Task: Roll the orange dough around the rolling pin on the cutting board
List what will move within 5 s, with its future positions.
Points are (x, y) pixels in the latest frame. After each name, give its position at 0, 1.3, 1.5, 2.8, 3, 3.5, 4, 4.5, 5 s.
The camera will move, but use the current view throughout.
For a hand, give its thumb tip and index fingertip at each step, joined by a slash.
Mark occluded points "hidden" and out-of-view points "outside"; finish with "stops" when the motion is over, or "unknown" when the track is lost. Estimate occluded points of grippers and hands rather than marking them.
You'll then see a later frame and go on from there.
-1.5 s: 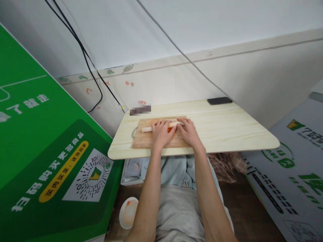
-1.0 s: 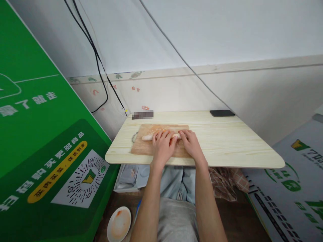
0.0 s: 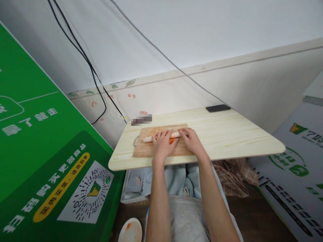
left hand: (176, 139)/(174, 130) (177, 140)/(173, 131) (176, 138)/(174, 131) (177, 138)/(174, 134) (176, 138)/(174, 134) (170, 139)/(169, 135) (162, 137)/(163, 137) (162, 136)/(162, 136) (162, 134)/(162, 134)
right hand: (180, 131)/(177, 132) (180, 132)/(178, 134) (180, 132)/(178, 134) (180, 132)/(178, 133) (180, 133)/(178, 135) (182, 136)/(180, 135) (183, 138)/(181, 137) (182, 133)/(180, 133) (182, 131)/(180, 132)

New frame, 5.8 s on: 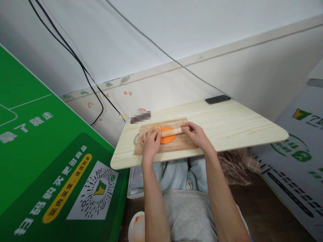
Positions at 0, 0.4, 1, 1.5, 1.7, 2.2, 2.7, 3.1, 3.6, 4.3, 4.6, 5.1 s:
left hand: (160, 132)/(161, 132) (158, 135)/(160, 133) (152, 139)/(156, 136) (146, 138)/(146, 136) (146, 140)/(146, 138) (147, 138)/(146, 137) (146, 136)/(146, 135) (146, 137)/(146, 135) (146, 138)/(147, 137) (149, 144)/(147, 140) (149, 145)/(147, 141) (147, 137)/(147, 138)
right hand: (183, 128)/(181, 128) (183, 129)/(181, 128) (185, 133)/(182, 132) (183, 127)/(181, 129) (184, 132)/(182, 131) (183, 131)/(181, 131) (182, 126)/(181, 128) (183, 128)/(181, 129) (183, 129)/(181, 129) (185, 135)/(183, 136) (185, 136)/(184, 136) (183, 128)/(181, 128)

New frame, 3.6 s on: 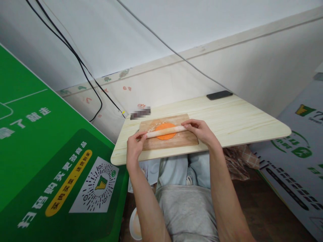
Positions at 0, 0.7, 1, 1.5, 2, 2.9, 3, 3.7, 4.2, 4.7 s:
wooden rolling pin: (166, 132) (165, 135) (165, 135) (166, 132) (167, 134) (169, 138) (168, 136) (169, 136) (168, 137) (169, 133)
left hand: (147, 135)/(147, 133) (149, 140)/(147, 136) (149, 141)/(147, 137) (147, 133)/(147, 134) (156, 131)/(157, 129) (177, 128)/(176, 126) (176, 125)/(175, 126) (176, 125)/(174, 126) (176, 127)/(174, 126) (175, 122)/(174, 125)
right hand: (184, 126)/(182, 126) (186, 131)/(184, 132) (186, 132)/(185, 132) (184, 124)/(182, 124) (185, 130)/(183, 129) (187, 124)/(184, 126) stops

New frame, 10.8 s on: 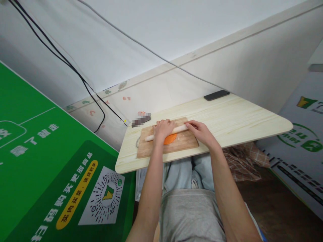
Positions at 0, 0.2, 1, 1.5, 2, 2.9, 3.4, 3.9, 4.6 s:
wooden rolling pin: (167, 132) (167, 134) (167, 134) (167, 136) (168, 140) (168, 139) (167, 136) stops
left hand: (172, 121)/(171, 124) (173, 124)/(173, 126) (174, 123)/(172, 125) (174, 125)/(173, 128) (175, 131)/(174, 131) (174, 130)/(173, 130) (173, 125)/(173, 127) stops

